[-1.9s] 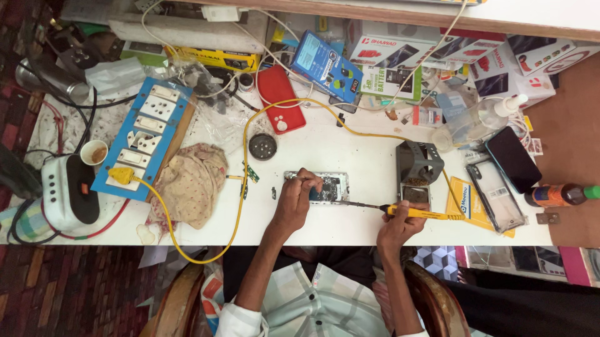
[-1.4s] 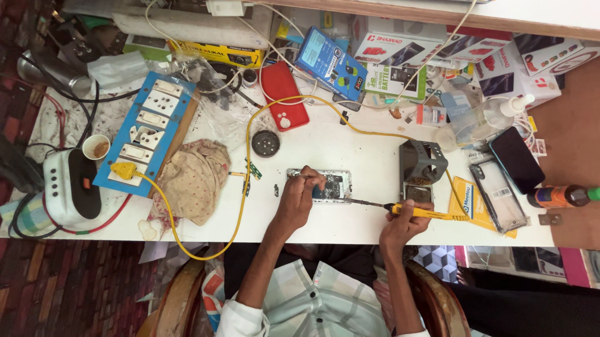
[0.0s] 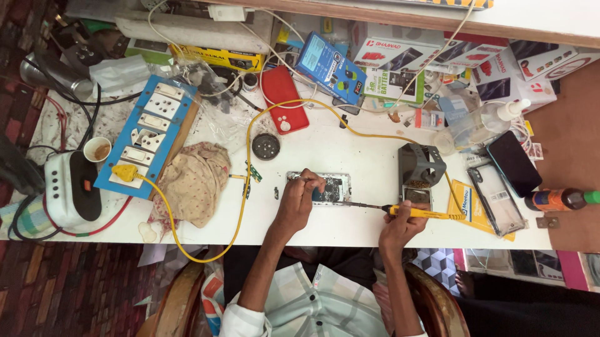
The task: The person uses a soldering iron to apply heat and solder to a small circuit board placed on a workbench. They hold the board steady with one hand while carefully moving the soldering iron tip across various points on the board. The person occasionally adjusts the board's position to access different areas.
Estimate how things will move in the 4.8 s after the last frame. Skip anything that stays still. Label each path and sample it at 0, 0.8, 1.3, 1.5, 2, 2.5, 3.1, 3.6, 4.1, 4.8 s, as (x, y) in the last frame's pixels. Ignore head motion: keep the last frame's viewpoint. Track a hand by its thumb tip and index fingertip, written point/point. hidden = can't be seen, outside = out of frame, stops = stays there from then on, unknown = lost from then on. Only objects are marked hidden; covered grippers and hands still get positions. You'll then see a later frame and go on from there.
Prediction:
yellow soldering iron: (396, 211) (397, 210) (396, 210) (399, 213) (400, 208) (402, 207) (402, 210) (404, 206) (398, 206) (387, 202)
opened white phone with exposed circuit board: (320, 189) (320, 189) (320, 189) (320, 189) (320, 189) (320, 191) (321, 192) (316, 188) (325, 200) (325, 200)
thin metal tweezers: (307, 181) (307, 179) (306, 180) (306, 180) (306, 179) (307, 188) (306, 168) (302, 172) (296, 176) (294, 184)
left hand: (314, 177)/(318, 188) (314, 177)/(317, 188) (313, 178)/(316, 187) (313, 177)/(315, 187) (313, 177)/(317, 187) (317, 185)/(323, 191) (318, 178)/(303, 163) (304, 194)/(295, 189) (291, 164)/(304, 175) (291, 177)/(299, 174)
right hand: (409, 201)/(410, 205) (410, 202)/(410, 207) (410, 202)/(410, 207) (413, 204)/(414, 210) (414, 201)/(414, 203) (419, 201)/(417, 203) (421, 204)/(415, 209) (421, 199)/(414, 207) (414, 197)/(409, 207) (398, 192)/(396, 200)

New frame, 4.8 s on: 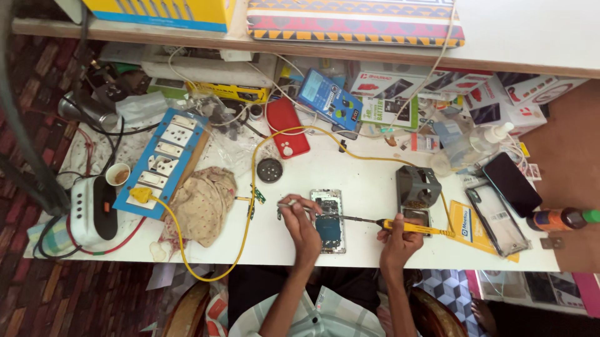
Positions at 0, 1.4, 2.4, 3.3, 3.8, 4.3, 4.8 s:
thin metal tweezers: (298, 208) (306, 200) (314, 207) (317, 207) (317, 202) (316, 202) (308, 201)
left hand: (295, 202)/(303, 199) (311, 196)/(317, 202) (321, 201)/(331, 205) (323, 200)/(333, 192) (320, 199)/(329, 202) (314, 199)/(328, 201) (310, 197)/(318, 195)

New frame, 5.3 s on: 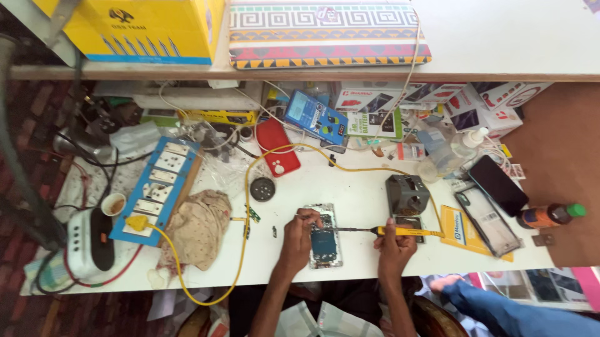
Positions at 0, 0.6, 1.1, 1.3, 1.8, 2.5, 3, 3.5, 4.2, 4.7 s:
left hand: (307, 217)/(317, 218) (303, 214)/(283, 193) (305, 211)/(309, 200) (310, 212)/(314, 200) (308, 211)/(311, 199) (300, 212)/(302, 199) stops
right hand: (391, 221)/(388, 231) (392, 223)/(389, 232) (390, 223)/(387, 230) (383, 224)/(382, 228) (402, 232)/(400, 237) (394, 230)/(392, 234) (395, 228)/(393, 233) (393, 232)/(392, 235) (393, 234)/(392, 237) (389, 236)/(390, 237)

